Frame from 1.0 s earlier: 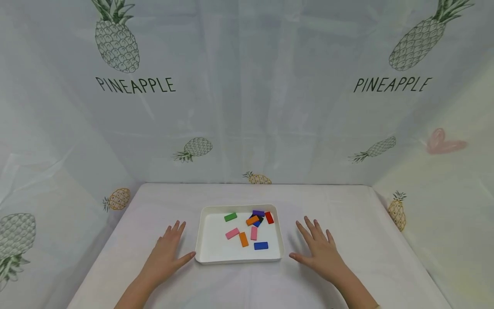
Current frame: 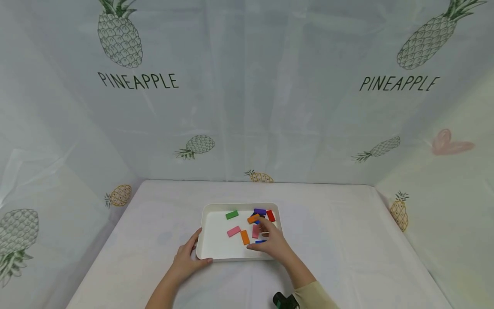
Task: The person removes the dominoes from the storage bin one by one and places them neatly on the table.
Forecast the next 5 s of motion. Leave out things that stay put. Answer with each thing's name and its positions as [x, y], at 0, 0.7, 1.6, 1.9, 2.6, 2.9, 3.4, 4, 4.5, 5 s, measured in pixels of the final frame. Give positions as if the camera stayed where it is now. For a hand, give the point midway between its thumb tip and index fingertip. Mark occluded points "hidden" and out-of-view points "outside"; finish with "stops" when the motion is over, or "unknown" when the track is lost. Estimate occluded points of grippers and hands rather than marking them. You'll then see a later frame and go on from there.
orange domino: [245, 237] [245, 237] [245, 237] [245, 238] [246, 237] [250, 233] [267, 225] [288, 224] [293, 228] [296, 228]
right hand: [252, 234] [244, 240] [246, 241] [246, 241] [247, 240] [250, 237] [267, 228] [290, 227] [295, 232] [299, 232]

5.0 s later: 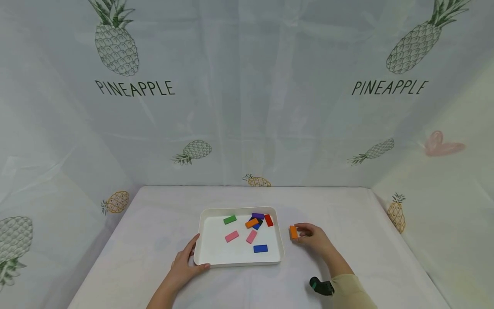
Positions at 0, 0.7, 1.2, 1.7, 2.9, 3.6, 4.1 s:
right hand: [297, 236] [297, 237] [296, 237] [298, 239] [257, 249] [253, 252] [252, 258]

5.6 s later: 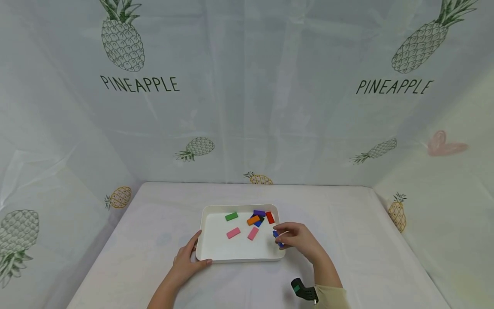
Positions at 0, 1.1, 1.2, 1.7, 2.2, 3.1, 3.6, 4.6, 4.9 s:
blue domino: [278, 239] [303, 230] [304, 229] [305, 228] [304, 230] [303, 231] [303, 232] hidden hidden
right hand: [277, 237] [304, 233] [305, 233] [306, 233] [306, 234] [306, 235] [306, 236] [286, 230] [277, 229]

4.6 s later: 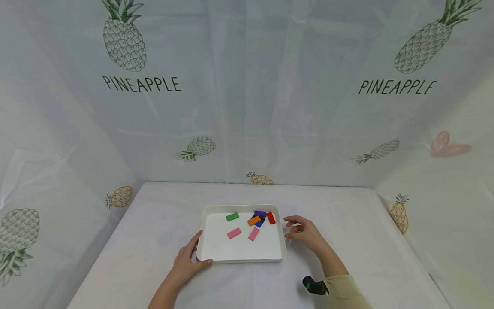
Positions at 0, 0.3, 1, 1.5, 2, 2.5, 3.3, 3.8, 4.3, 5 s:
pink domino: [254, 233] [254, 233] [254, 233] [253, 234] [253, 234] [253, 234] [255, 238] [266, 236] [281, 234] [299, 229]
right hand: [287, 230] [278, 229] [258, 235] [254, 238] [253, 238] [253, 238] [255, 243] [267, 241] [282, 238] [299, 234]

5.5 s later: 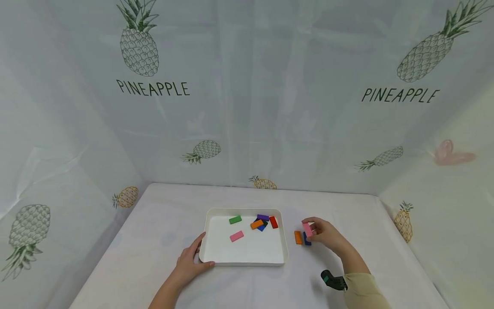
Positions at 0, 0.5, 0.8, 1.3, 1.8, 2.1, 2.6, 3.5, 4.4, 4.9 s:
pink domino: [307, 229] [309, 227] [312, 229] [315, 233] [317, 236] stops
right hand: [308, 234] [311, 230] [313, 231] [316, 237] [317, 240] [318, 242] [318, 243] [318, 243] [318, 243] [309, 231]

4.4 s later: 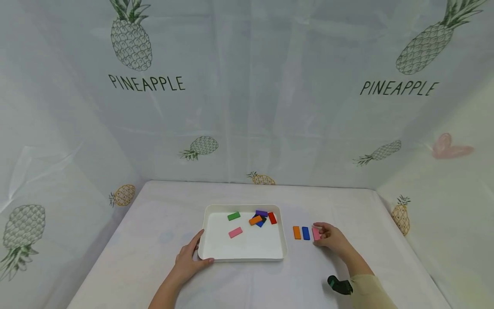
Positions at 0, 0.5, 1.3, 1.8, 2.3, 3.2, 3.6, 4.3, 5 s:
orange domino: [255, 220] [255, 220] [255, 220] [255, 220] [254, 220] [252, 235] [253, 239] [268, 241] [283, 241]
right hand: [317, 237] [307, 226] [269, 227] [255, 228] [252, 229] [252, 241] [253, 245] [266, 243] [281, 246]

